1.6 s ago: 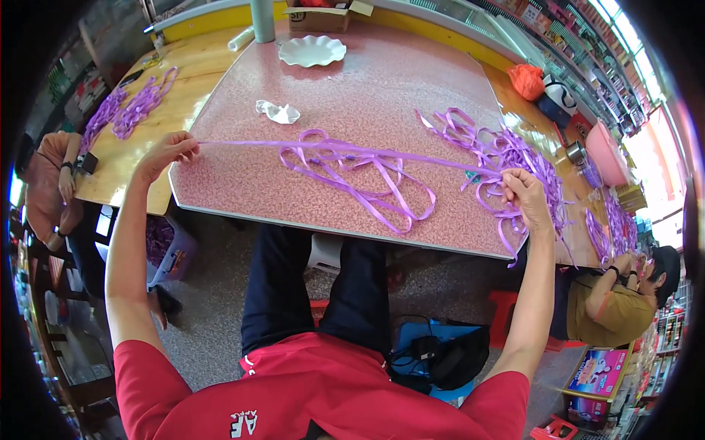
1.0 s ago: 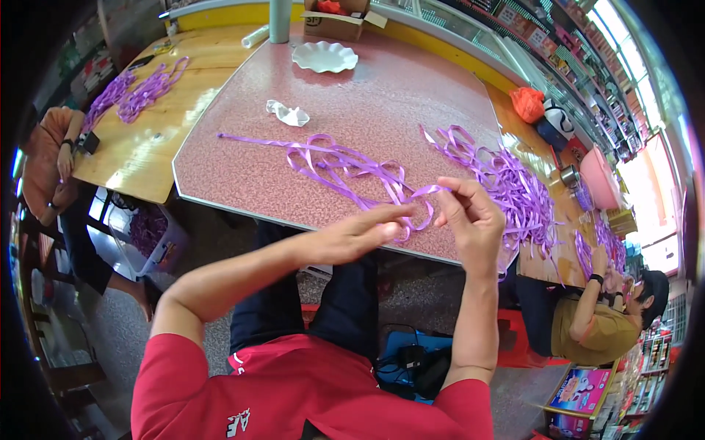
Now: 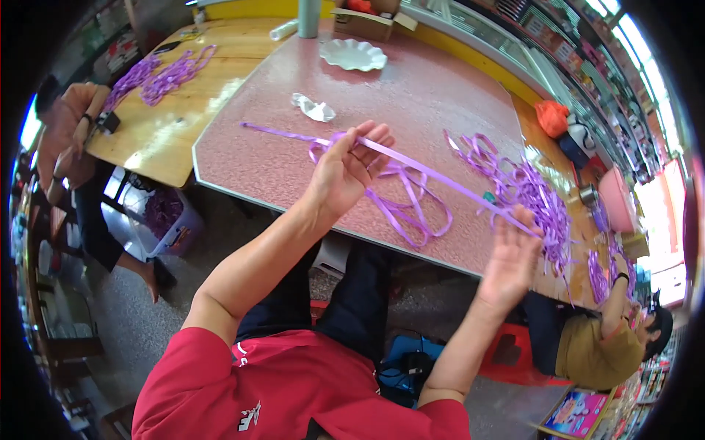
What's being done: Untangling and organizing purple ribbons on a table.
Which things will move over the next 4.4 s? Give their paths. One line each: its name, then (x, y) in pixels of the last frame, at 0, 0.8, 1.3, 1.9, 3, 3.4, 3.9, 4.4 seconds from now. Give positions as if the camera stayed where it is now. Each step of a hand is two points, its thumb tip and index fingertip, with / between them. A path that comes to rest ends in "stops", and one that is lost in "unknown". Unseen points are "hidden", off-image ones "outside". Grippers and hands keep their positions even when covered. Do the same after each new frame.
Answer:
purple ribbon with bead: (424, 170) (423, 206) (425, 208) (429, 214) (425, 222) (423, 223) (427, 223) (424, 230)
left hand: (351, 129)/(373, 124) (402, 186)/(413, 185) (419, 214)/(422, 208) (419, 210)/(420, 209) (417, 219)/(418, 217) (418, 224)/(419, 220) (421, 226)/(418, 221) (422, 238)/(416, 235)
right hand: (536, 247)/(534, 230) (473, 215)/(475, 203) (424, 210)/(428, 202) (434, 218)/(435, 198) (431, 228)/(434, 215) (431, 228)/(434, 219) (432, 228)/(438, 220) (426, 238)/(432, 228)

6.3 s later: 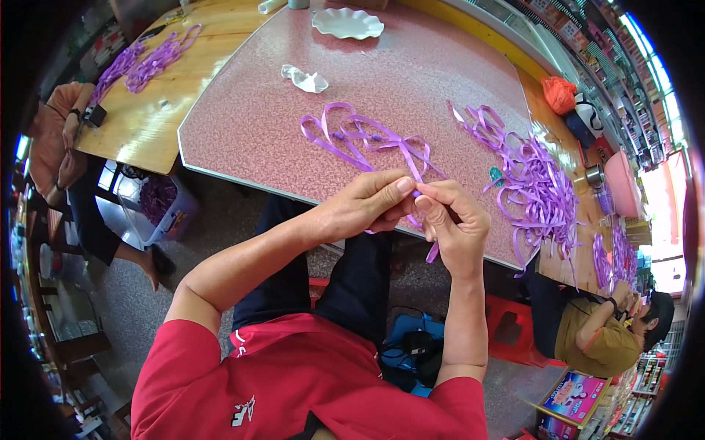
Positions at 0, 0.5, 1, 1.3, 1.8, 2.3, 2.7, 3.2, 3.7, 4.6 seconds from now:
purple ribbon with bead: (416, 195) (418, 198) (421, 203) (423, 201) (412, 164) (387, 136) (387, 136) hidden hidden hidden
purple ribbon with bead: hidden hidden hidden hidden hidden hidden (498, 153) (416, 163) (404, 167) (402, 166)
left hand: (409, 179)/(410, 206) (408, 184)/(410, 216) (409, 202)/(414, 214) (414, 224)/(416, 217) (405, 138)/(401, 135) (383, 152)/(391, 128) (427, 146)/(433, 164) (394, 142)/(392, 166) (397, 158)/(394, 178) (387, 170)/(383, 160)
right hand: (422, 199)/(421, 188) (427, 207)/(423, 191) (426, 213)/(427, 199) (421, 224)/(425, 213) (491, 172)/(491, 157) (489, 183)/(492, 177) (470, 133)/(470, 129) (419, 167)/(416, 160) (411, 179)/(413, 168) (420, 173)/(419, 160)

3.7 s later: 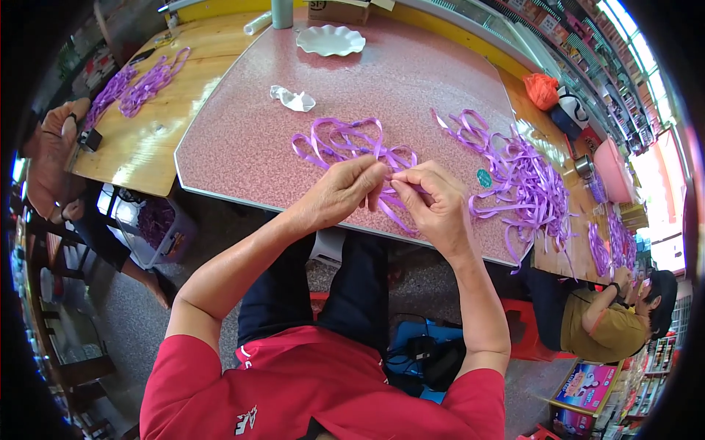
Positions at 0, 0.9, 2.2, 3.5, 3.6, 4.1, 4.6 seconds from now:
purple ribbon with bead: (391, 177) (390, 176) (392, 179) (401, 176) (401, 176) (407, 178) (410, 181)
left hand: (383, 169)/(383, 188) (375, 181)/(371, 173) (383, 163)/(383, 164) (391, 170)/(396, 170) (390, 170)/(394, 169) (399, 178)/(396, 177) (399, 187)/(402, 171)
right hand: (398, 188)/(400, 178) (407, 181)/(404, 170) (401, 182)/(398, 177) (411, 171)/(409, 173) (410, 170)/(410, 171) (417, 172)/(409, 177) (414, 180)/(409, 178)

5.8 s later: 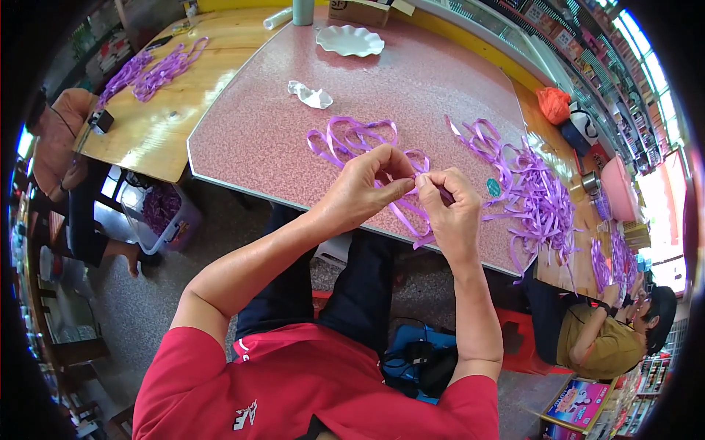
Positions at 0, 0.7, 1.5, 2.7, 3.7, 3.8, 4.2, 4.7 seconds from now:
purple ribbon with bead: (418, 185) (421, 183) (420, 192) (422, 199) (440, 207) (438, 206) (413, 218) (437, 209)
left hand: (412, 186)/(405, 176) (408, 186)/(413, 173) (417, 195)/(410, 190) (417, 204)/(414, 194) (420, 197)/(418, 198) (420, 194)/(418, 207) (406, 210)/(382, 232) (397, 186)/(401, 191)
right hand: (422, 178)/(424, 181) (428, 178)/(419, 185) (425, 197)/(425, 191) (431, 197)/(426, 195) (428, 203)/(429, 194) (424, 204)/(425, 194) (416, 217)/(420, 214) (445, 213)/(448, 213)

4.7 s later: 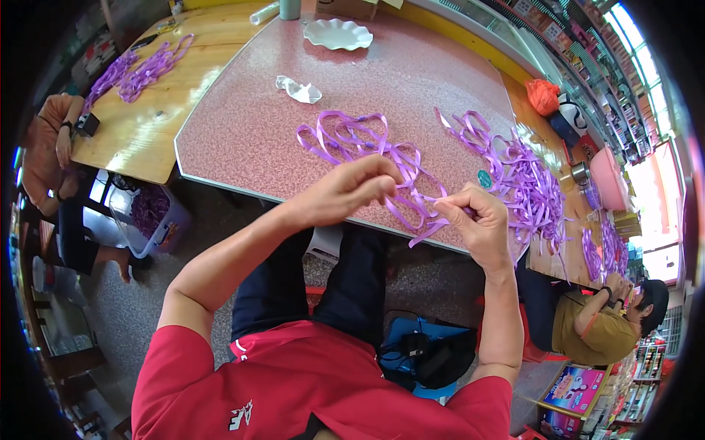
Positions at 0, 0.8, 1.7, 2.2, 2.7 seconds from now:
purple ribbon with bead: (432, 202) (453, 188) (465, 176) (442, 195) (389, 191)
left hand: (391, 180)/(395, 185) (389, 172)/(382, 193) (377, 161)/(373, 174) (379, 178)/(373, 184) (386, 186)/(382, 199)
right hand: (440, 206)/(442, 206) (478, 200)/(479, 200) (551, 176)/(546, 175) (467, 171)/(471, 158) (389, 197)/(392, 185)

